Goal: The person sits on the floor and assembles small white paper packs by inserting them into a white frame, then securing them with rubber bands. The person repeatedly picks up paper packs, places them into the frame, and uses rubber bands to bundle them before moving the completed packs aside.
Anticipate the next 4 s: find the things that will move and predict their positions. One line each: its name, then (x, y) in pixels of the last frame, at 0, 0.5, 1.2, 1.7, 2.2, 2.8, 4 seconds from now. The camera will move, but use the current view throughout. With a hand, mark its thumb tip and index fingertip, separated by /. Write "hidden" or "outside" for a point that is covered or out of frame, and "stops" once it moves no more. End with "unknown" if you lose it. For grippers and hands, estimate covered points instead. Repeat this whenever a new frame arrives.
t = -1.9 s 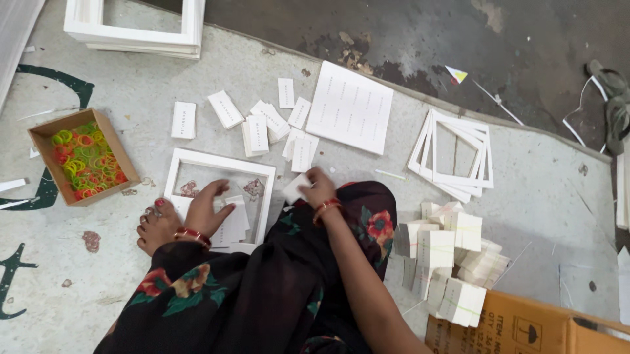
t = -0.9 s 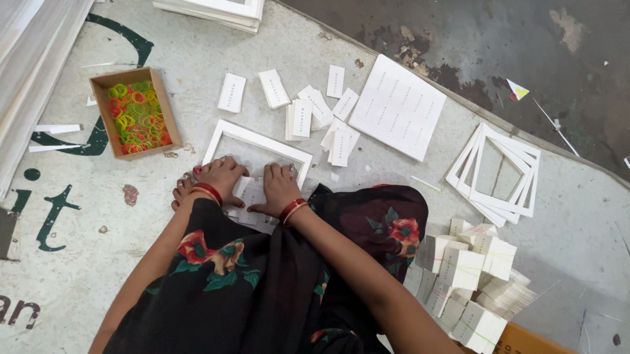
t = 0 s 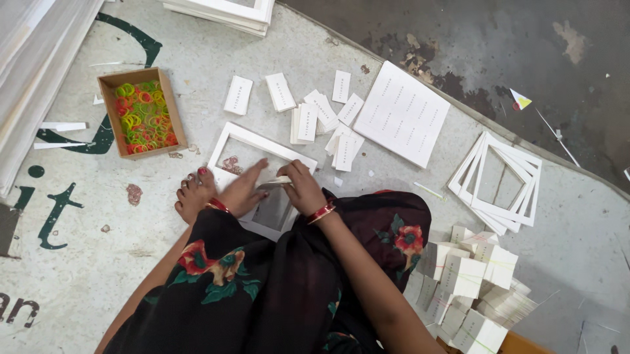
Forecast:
small white paper pack: (275, 183) (277, 185) (345, 151) stops
small white paper pack: hidden hidden hidden (247, 200) (249, 187) (287, 174) (263, 121)
left hand: (268, 194)/(266, 157) (270, 193)/(277, 173) (240, 181)/(239, 155) (227, 196)/(239, 166) (227, 197)/(241, 172) (236, 191)/(240, 170) (214, 177)/(211, 151)
right hand: (285, 186)/(281, 173) (288, 191)/(277, 178) (350, 144)/(345, 129) (248, 203)/(255, 171) (247, 197)/(255, 184) (281, 191)/(267, 178) (271, 113)/(252, 107)

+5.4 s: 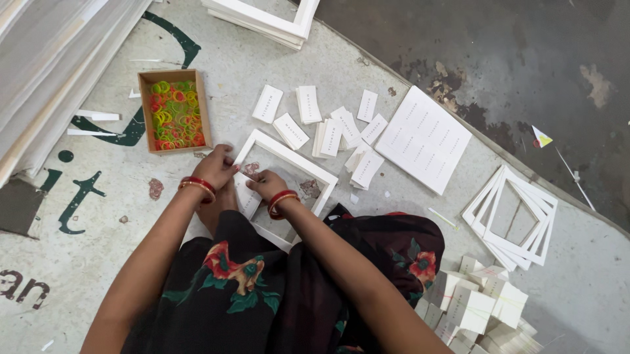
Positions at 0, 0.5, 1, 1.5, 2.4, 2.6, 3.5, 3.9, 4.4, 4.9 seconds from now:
thick stack of white paper cards: (247, 195) (247, 199) (243, 197) (271, 192) (276, 200) (279, 204) (274, 186) (278, 189) (256, 180) (237, 178)
left hand: (245, 164)/(235, 142) (255, 160)/(239, 150) (254, 163)/(243, 153) (249, 159)/(238, 142) (268, 183)/(281, 185) (267, 188)/(287, 191) (285, 190)/(279, 168) (282, 193)/(285, 170) (260, 174)/(260, 164) (240, 176)/(221, 172)
right hand: (240, 180)/(250, 181) (229, 187)/(242, 173) (228, 191)/(235, 167) (268, 186)/(275, 173) (289, 195)/(283, 187) (292, 199)/(281, 190) (281, 192)/(292, 172) (284, 198)/(284, 171) (295, 135)/(303, 130) (291, 164)/(300, 156)

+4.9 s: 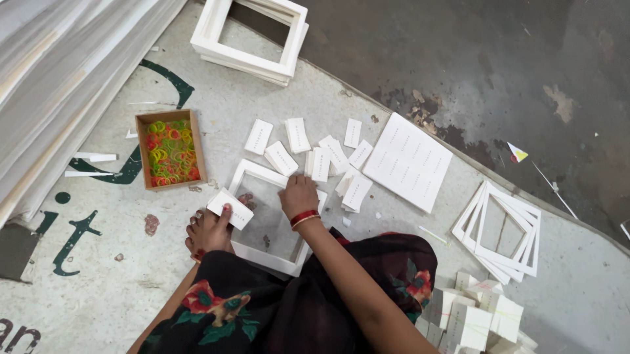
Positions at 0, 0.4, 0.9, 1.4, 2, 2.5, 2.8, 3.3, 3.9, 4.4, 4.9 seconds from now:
thick white paper frame: (272, 216) (271, 218) (274, 220) (279, 204) outside (255, 24) stops
thick stack of white paper cards: (230, 208) (228, 207) (216, 210) (167, 207) (264, 242) (265, 247) (260, 249) (255, 235) (252, 229) (249, 209) (253, 199)
small white paper pack: (281, 159) (281, 159) (281, 159) (281, 159) (281, 159) (281, 159) (281, 159) (279, 156) (275, 157) (288, 188) hidden
left hand: (234, 206)/(214, 204) (229, 200)/(218, 198) (209, 205)/(206, 195) (159, 208)/(161, 192) (254, 237)/(222, 209) (262, 248)/(225, 212) (262, 249)/(248, 225) (259, 231)/(233, 214) (255, 226)/(224, 211) (248, 210)/(225, 199) (271, 197)/(255, 182)
right hand: (283, 192)/(291, 183) (293, 186)/(293, 182) (290, 190)/(288, 185) (307, 191)/(295, 170) (307, 10)/(301, 8) (297, 34)/(295, 42) (293, 46)/(304, 48) (285, 168)/(296, 164) (277, 170)/(295, 157) (297, 193)/(297, 177) (264, 211)/(266, 203)

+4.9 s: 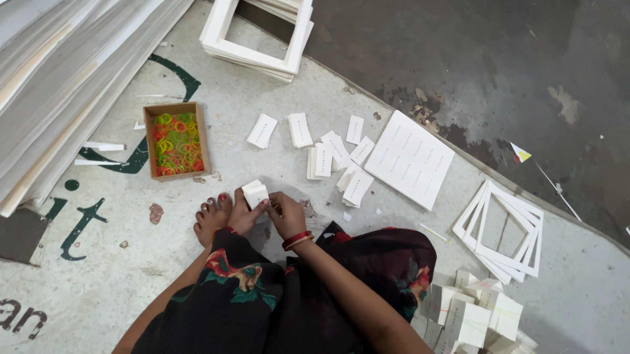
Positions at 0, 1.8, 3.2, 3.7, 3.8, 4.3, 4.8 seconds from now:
thick stack of white paper cards: (255, 194) (256, 195) (241, 205) (247, 209) (248, 208) (240, 205) (243, 201)
small white paper pack: (262, 131) (262, 131) (262, 131) (259, 140) (261, 141) (268, 159) (275, 179)
left hand: (273, 191)/(257, 177) (267, 204)/(257, 180) (248, 215)/(229, 195) (256, 214)/(230, 199) (256, 214)/(230, 201) (243, 224)/(236, 204) (246, 201)/(228, 192)
right hand: (266, 206)/(269, 199) outside (265, 152)/(270, 147) (258, 145)/(274, 122) (259, 146)/(275, 126) (289, 171)/(279, 158) (277, 178)/(278, 160)

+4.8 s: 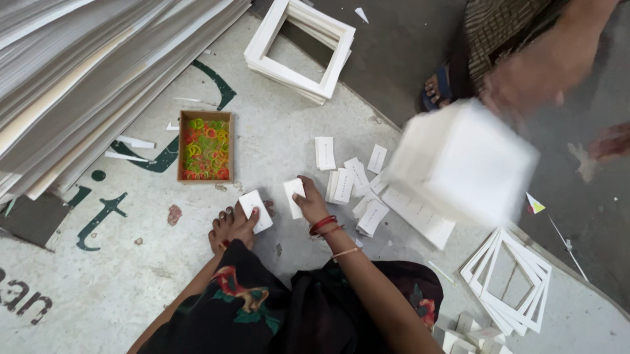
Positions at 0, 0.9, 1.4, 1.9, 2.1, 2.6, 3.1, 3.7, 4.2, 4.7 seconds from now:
thick stack of white paper cards: (256, 211) (276, 204) (282, 208) (281, 207) (283, 209) (283, 208) (257, 219) (249, 231) (249, 217) (316, 232)
yellow-green rubber band: hidden hidden hidden hidden hidden hidden hidden (208, 144) (262, 177) (342, 209)
left hand: (260, 213)/(243, 201) (290, 207)/(272, 187) (292, 223)/(287, 189) (294, 223)/(286, 189) (293, 224)/(287, 188) (244, 217)/(235, 202) (259, 216)/(238, 205) (255, 218)/(231, 199) (249, 233)/(249, 189) (308, 251)/(327, 215)
right hand: (293, 194)/(297, 176) (283, 214)/(293, 194) (279, 230)/(301, 198) (307, 207)/(312, 188) (301, 206)/(288, 191) (301, 209)/(295, 190) (264, 162)/(260, 155) (210, 155)/(210, 154) (263, 176)/(268, 174) (343, 212)/(347, 212)

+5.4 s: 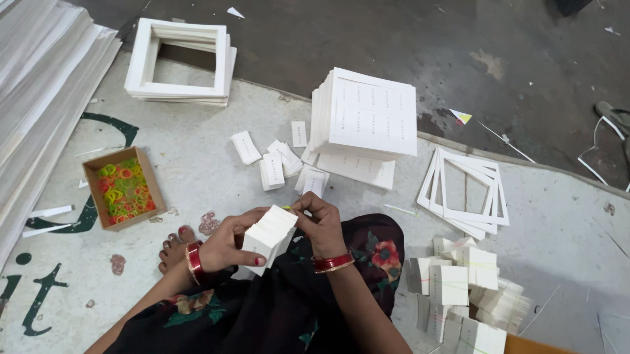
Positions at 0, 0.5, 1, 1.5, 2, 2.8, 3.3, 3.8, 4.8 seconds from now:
thick stack of white paper cards: (269, 237) (266, 256) (271, 268) (240, 212) (269, 252) (280, 282) (276, 250) (268, 223) (249, 211)
yellow-green rubber band: (288, 207) (302, 238) (276, 244) (245, 216) (302, 228) (293, 249) (283, 241) (272, 223) (245, 217)
left hand: (262, 263)/(280, 217) (260, 278)/(281, 235) (275, 279)/(280, 250) (220, 212)/(245, 203) (257, 277)/(274, 224) (268, 307)/(286, 253) (279, 275)/(279, 221) (275, 246)/(260, 194) (253, 227)/(247, 200)
right hand: (291, 214)/(295, 214) (312, 230)/(310, 238) (293, 251)/(274, 245) (305, 235)/(299, 244) (352, 191)/(291, 207) (311, 233)/(292, 239) (295, 221)/(279, 219) (302, 214)/(288, 212) (260, 241)/(252, 224)

